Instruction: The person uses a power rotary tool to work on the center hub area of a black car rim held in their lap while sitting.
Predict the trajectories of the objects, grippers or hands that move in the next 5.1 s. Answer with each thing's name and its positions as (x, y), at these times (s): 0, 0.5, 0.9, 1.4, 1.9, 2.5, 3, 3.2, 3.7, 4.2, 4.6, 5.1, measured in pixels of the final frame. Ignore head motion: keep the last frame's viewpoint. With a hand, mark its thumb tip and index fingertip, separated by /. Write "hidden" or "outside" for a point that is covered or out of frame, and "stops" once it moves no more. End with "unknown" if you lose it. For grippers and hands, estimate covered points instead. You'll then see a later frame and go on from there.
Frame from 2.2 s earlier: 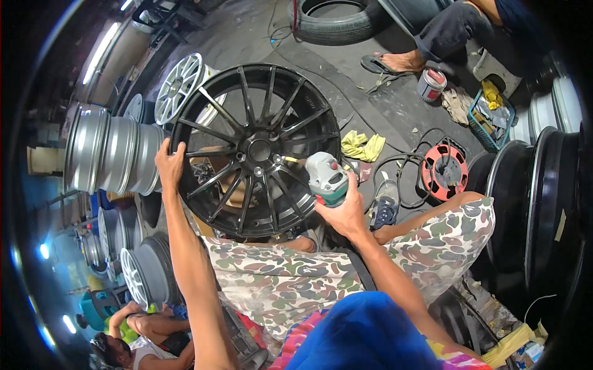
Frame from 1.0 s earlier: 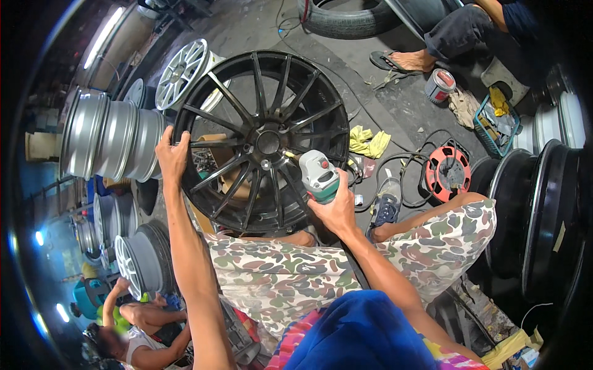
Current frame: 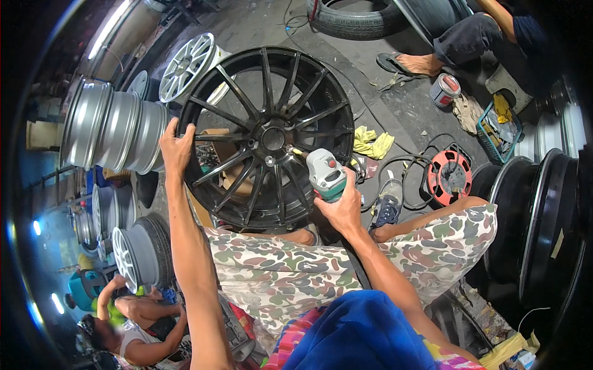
black multi-spoke car rim: (271, 140) (272, 139) (273, 140) (275, 141) (278, 139) (290, 129) (291, 129) (286, 138) (279, 132) (283, 136) stops
gray and green power rotary tool: (326, 175) (324, 173) (328, 171) (329, 171) (348, 173) (376, 168) (378, 164) (372, 168) (358, 172) (342, 169) (342, 170) (343, 174)
left hand: (190, 124)/(182, 121) (190, 124)/(184, 125) (191, 122)/(185, 123) (198, 123)/(187, 118) (204, 111)/(197, 112) (258, 207)/(243, 203) (249, 197)/(243, 192) (211, 157)/(207, 150) (199, 119)/(190, 116) (208, 123)/(199, 121) stops
right hand: (316, 196)/(341, 167) (315, 195)/(339, 164) (317, 193)/(343, 163) (318, 193)/(342, 163) (331, 194)/(360, 169) (354, 183)/(385, 165) (356, 181)/(393, 160) (353, 188)/(385, 167) (342, 195)/(370, 169) (331, 190)/(354, 162) (329, 189)/(353, 164) (329, 194)/(356, 167)

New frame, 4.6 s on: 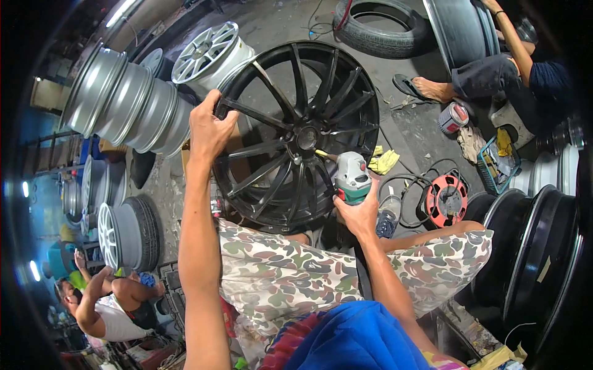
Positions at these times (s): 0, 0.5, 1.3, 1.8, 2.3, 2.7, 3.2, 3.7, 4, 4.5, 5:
left hand: (230, 110)/(220, 105) (226, 110)/(216, 106) (222, 112)/(213, 106) (223, 111)/(212, 108) (223, 112)/(212, 107) (218, 112)/(207, 110) (215, 112)/(206, 108) (217, 114)/(209, 108) (220, 112)/(209, 111) (221, 109)/(210, 104) (220, 112)/(209, 109)

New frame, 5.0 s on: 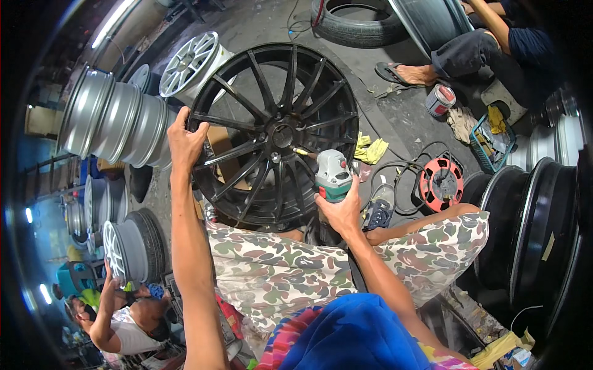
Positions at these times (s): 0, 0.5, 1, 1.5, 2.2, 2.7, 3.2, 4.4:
gray and green power rotary tool: (334, 176) (333, 175) (332, 174) (331, 170) (357, 173) (351, 177) (348, 179) (327, 170)
left hand: (202, 121)/(192, 120) (202, 121)/(192, 120) (202, 122)/(192, 119) (202, 122)/(192, 118) (205, 121)/(193, 116) (234, 198)/(227, 193) (203, 125)/(195, 113) (209, 121)/(198, 112)

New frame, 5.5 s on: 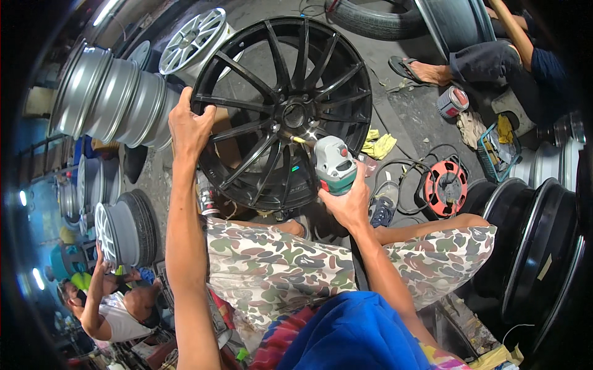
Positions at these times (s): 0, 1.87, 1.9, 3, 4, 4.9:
left hand: (207, 105)/(195, 94) (207, 104)/(195, 93) (207, 104)/(195, 93) (203, 103)/(192, 95) (207, 107)/(196, 102) (203, 110)/(193, 108)

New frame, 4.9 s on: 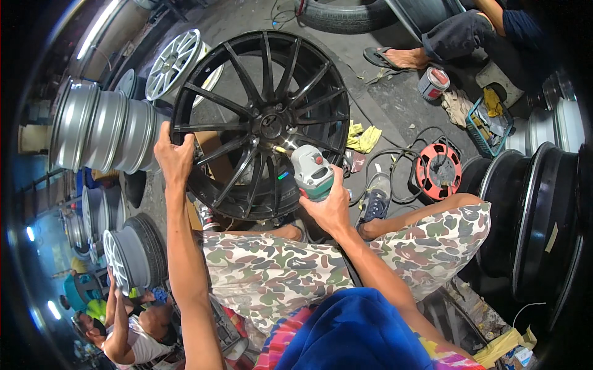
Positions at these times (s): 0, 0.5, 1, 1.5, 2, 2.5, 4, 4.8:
gray and green power rotary tool: (312, 173) (312, 173) (312, 175) (310, 174) (313, 172) (310, 168) (310, 169) (327, 167)
right hand: (302, 196)/(327, 165) (303, 194)/(328, 162) (301, 196)/(326, 166) (299, 196)/(324, 166) (301, 193)/(327, 164) (301, 189)/(325, 158) (300, 190)/(324, 160) (312, 191)/(339, 160)

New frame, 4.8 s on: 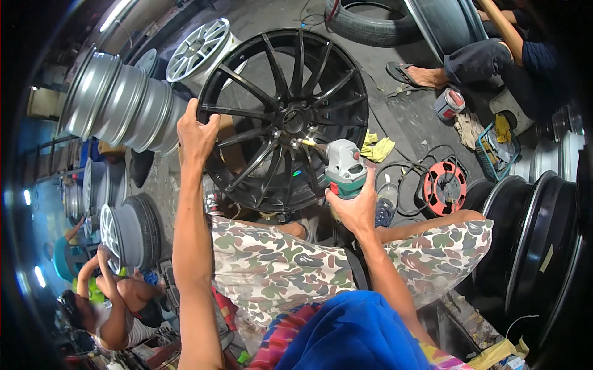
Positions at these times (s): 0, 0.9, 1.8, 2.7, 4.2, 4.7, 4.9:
gray and green power rotary tool: (345, 169) (334, 171) (369, 165) (371, 142) (321, 157) stops
left hand: (211, 113)/(202, 110) (219, 114)/(207, 108) (217, 106)/(206, 102) (216, 86)/(213, 98) (208, 103)/(202, 123) stops
right hand: (327, 190)/(356, 164) (321, 191)/(347, 164) (344, 184)/(372, 164) (355, 172)/(381, 134) (314, 184)/(337, 146) stops

